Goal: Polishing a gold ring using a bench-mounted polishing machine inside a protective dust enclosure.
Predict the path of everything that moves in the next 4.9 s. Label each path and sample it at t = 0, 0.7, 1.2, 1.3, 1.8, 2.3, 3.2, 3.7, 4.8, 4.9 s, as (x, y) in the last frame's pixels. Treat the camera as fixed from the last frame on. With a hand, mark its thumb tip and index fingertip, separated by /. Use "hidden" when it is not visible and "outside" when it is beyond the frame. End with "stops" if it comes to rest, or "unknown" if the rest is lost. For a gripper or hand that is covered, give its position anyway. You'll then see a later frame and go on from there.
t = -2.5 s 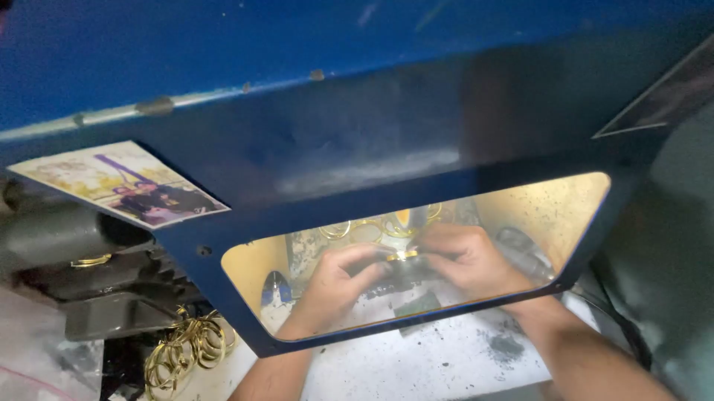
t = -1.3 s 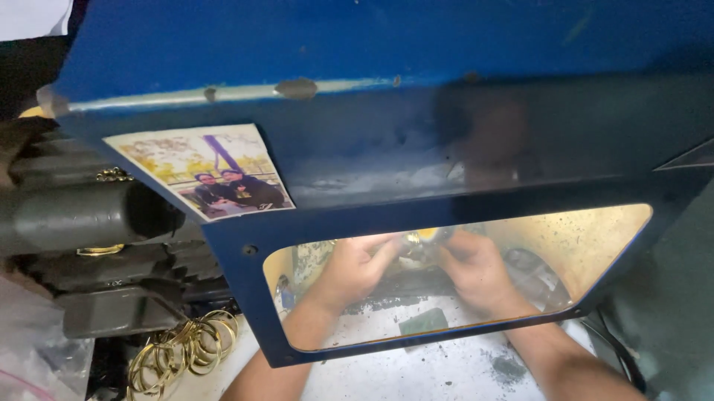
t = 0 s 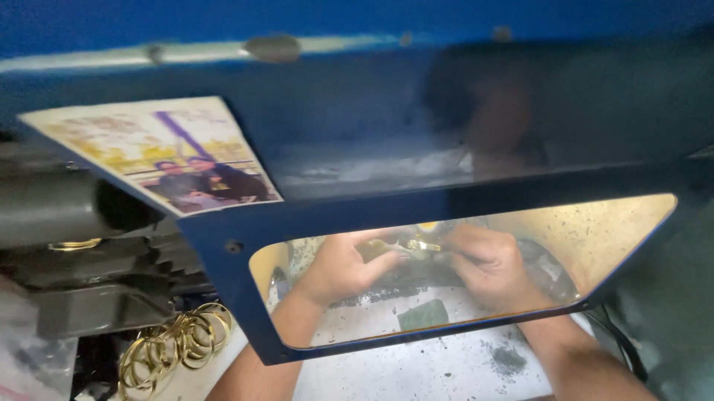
gold bangle ring: (417, 246) (416, 244) (424, 249) (425, 242) (416, 244) (418, 252) (427, 244) (434, 251) stops
left hand: (403, 237)/(405, 225) (396, 232)/(397, 220) (414, 234)/(413, 223) (418, 235)/(416, 224) (408, 240)/(407, 229) (406, 243)/(406, 239) (413, 236)/(420, 223) (414, 245)/(422, 232) (412, 249)/(425, 240) (415, 250)/(428, 242)
right hand: (443, 244)/(436, 251) (440, 237)/(434, 252) (451, 255)/(441, 249) (455, 243)/(445, 249) (429, 267)/(421, 255) (421, 285)/(420, 276) (425, 253)/(424, 258) (427, 270)/(426, 268) (426, 260)/(422, 265) (426, 265)/(422, 263)

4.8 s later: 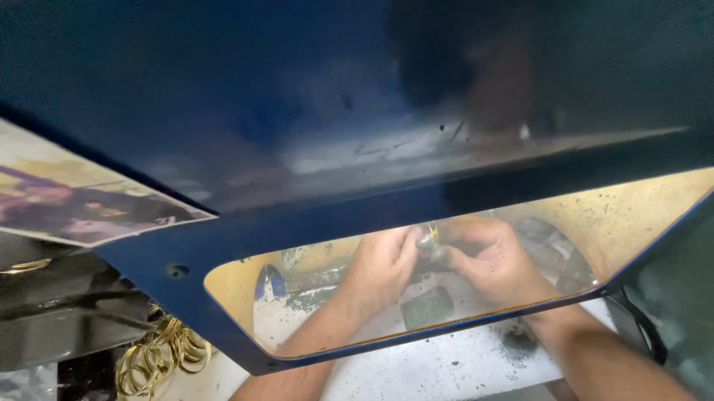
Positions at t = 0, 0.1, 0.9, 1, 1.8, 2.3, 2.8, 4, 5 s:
gold bangle ring: (432, 235) (434, 240) (427, 236) (434, 242) (433, 239) (425, 278) (414, 306) (417, 278) (387, 222)
green polishing compound block: (427, 307) (427, 307) (427, 307) (427, 307) (427, 307) (427, 307) (427, 307) (427, 307) (424, 239)
left hand: (409, 235)/(424, 223) (412, 236)/(427, 226) (409, 238)/(425, 231) (420, 241)/(434, 256) (414, 243)/(427, 256) (418, 268)/(421, 232) (411, 316)/(421, 295) (413, 275)/(413, 253) (377, 236)/(366, 227)
right hand: (423, 250)/(419, 254) (423, 254)/(418, 252) (423, 242)/(423, 243) (433, 265)/(430, 255) (430, 249)/(425, 251) (437, 307)/(448, 305) (424, 329)/(422, 338) (436, 294)/(418, 293) (418, 235)/(427, 233)

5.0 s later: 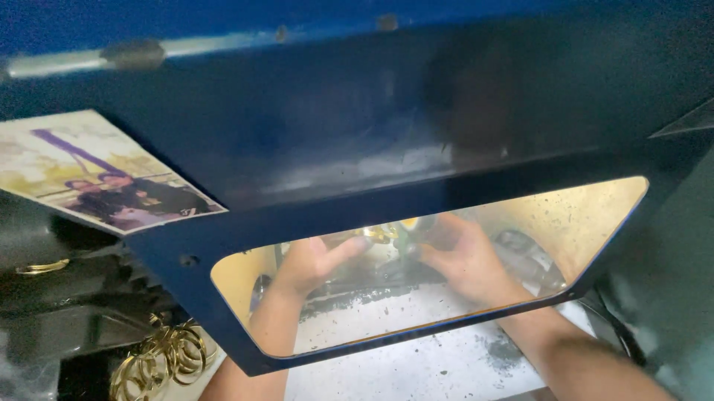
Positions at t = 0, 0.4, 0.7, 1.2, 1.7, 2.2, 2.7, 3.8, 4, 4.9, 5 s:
gold bangle ring: (377, 234) (373, 233) (372, 236) (396, 244) (406, 243) (405, 239) (400, 238) (413, 251) stops
green polishing compound block: (411, 247) (409, 252) (412, 279) (408, 313) stops
left hand: (367, 247)/(358, 239) (370, 238)/(357, 241) (365, 238)/(345, 258) (396, 253)/(394, 230) (390, 240)/(390, 226) (375, 234)/(374, 219) (393, 239)/(390, 223) (409, 238)/(395, 219) (408, 238)/(396, 219) (405, 247)/(387, 218) (404, 247)/(388, 218)
right hand: (405, 245)/(414, 243) (390, 237)/(400, 247) (410, 293)/(406, 265) (408, 260)/(414, 247) (418, 236)/(418, 229) (424, 241)/(427, 247) (430, 232)/(432, 246) (409, 274)/(410, 261) (411, 266)/(415, 258) (415, 277)/(414, 271) (417, 274)/(413, 267)

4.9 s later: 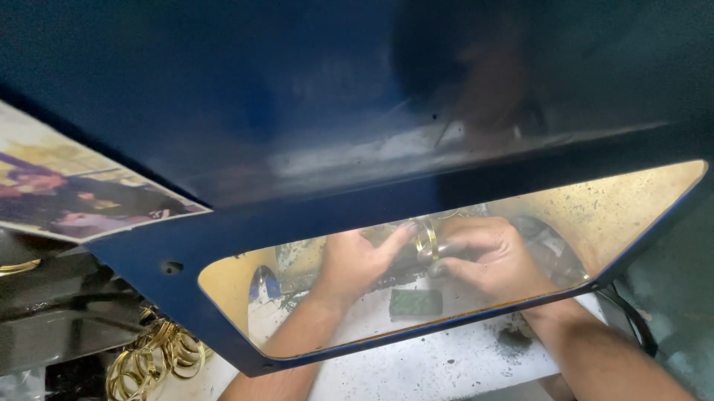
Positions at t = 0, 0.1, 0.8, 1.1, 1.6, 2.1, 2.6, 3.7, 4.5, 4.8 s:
gold bangle ring: (427, 239) (427, 240) (427, 232) (421, 232) (429, 232) (423, 232) (428, 288) (420, 230) (414, 227) (414, 228)
left hand: (412, 235)/(393, 204) (412, 234)/(394, 203) (420, 226)/(400, 197) (414, 225)/(397, 199) (417, 227)/(399, 197) (419, 229)/(402, 196) (416, 278)/(431, 262) (413, 251)/(370, 255) (393, 237)/(369, 238) (407, 234)/(385, 233)
right hand: (425, 267)/(424, 262) (428, 264)/(423, 257) (423, 250)/(423, 252) (416, 240)/(421, 240) (426, 249)/(426, 247) (419, 244)/(417, 244) (444, 304)/(447, 307) (442, 233)/(438, 221) (439, 229)/(444, 215) (435, 221)/(429, 212)

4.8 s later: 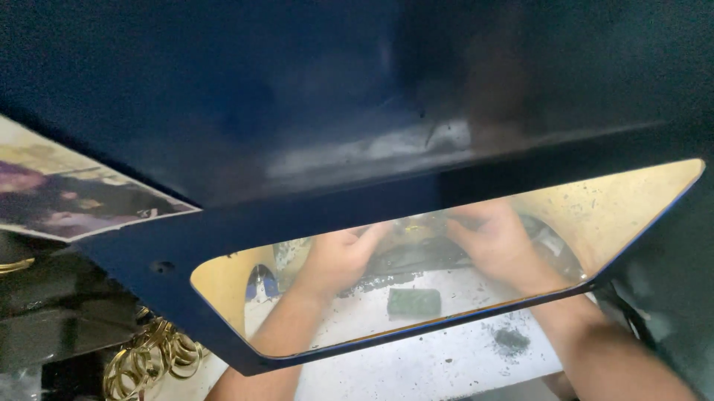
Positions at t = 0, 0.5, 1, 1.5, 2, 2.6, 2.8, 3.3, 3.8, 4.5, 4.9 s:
left hand: (408, 233)/(385, 232) (388, 223)/(376, 220) (385, 221)/(379, 217) (382, 209)/(382, 193) (372, 222)/(371, 199) (383, 229)/(371, 195) (388, 228)/(371, 191) (388, 227)/(365, 190) (406, 230)/(390, 201) (399, 229)/(381, 203) (391, 222)/(375, 201)
right hand: (436, 220)/(430, 211) (440, 221)/(440, 229) (448, 228)/(436, 216) (452, 220)/(449, 230) (445, 230)/(440, 238) (452, 228)/(438, 224) (448, 223)/(437, 224) (446, 226)/(441, 233) (445, 220)/(441, 231) (437, 221)/(434, 236) (431, 218)/(436, 237)

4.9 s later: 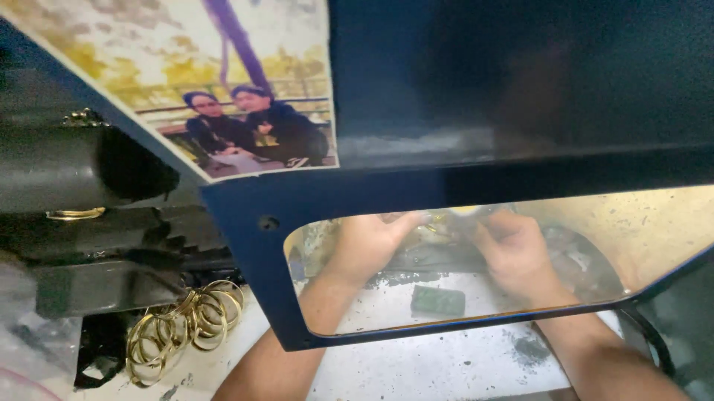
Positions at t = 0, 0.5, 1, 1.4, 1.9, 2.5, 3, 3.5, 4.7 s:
gold bangle ring: (435, 226) (443, 295) (448, 299) (445, 229) (449, 222) (447, 226) (454, 228) (436, 225) (441, 299)
left hand: (426, 219)/(409, 197) (430, 285)/(436, 262) (436, 282)/(445, 267) (455, 246)/(437, 210) (435, 230)/(427, 209) (425, 215)/(430, 201) (426, 222)/(430, 209) (428, 215)/(430, 201) (432, 296)/(438, 291)
right hand: (462, 220)/(465, 239) (463, 325)/(471, 322) (466, 321)/(465, 329) (457, 242)/(442, 239) (478, 224)/(474, 217) (476, 220)/(473, 230) (480, 233)/(475, 226) (476, 222)/(476, 240) (489, 321)/(453, 338)

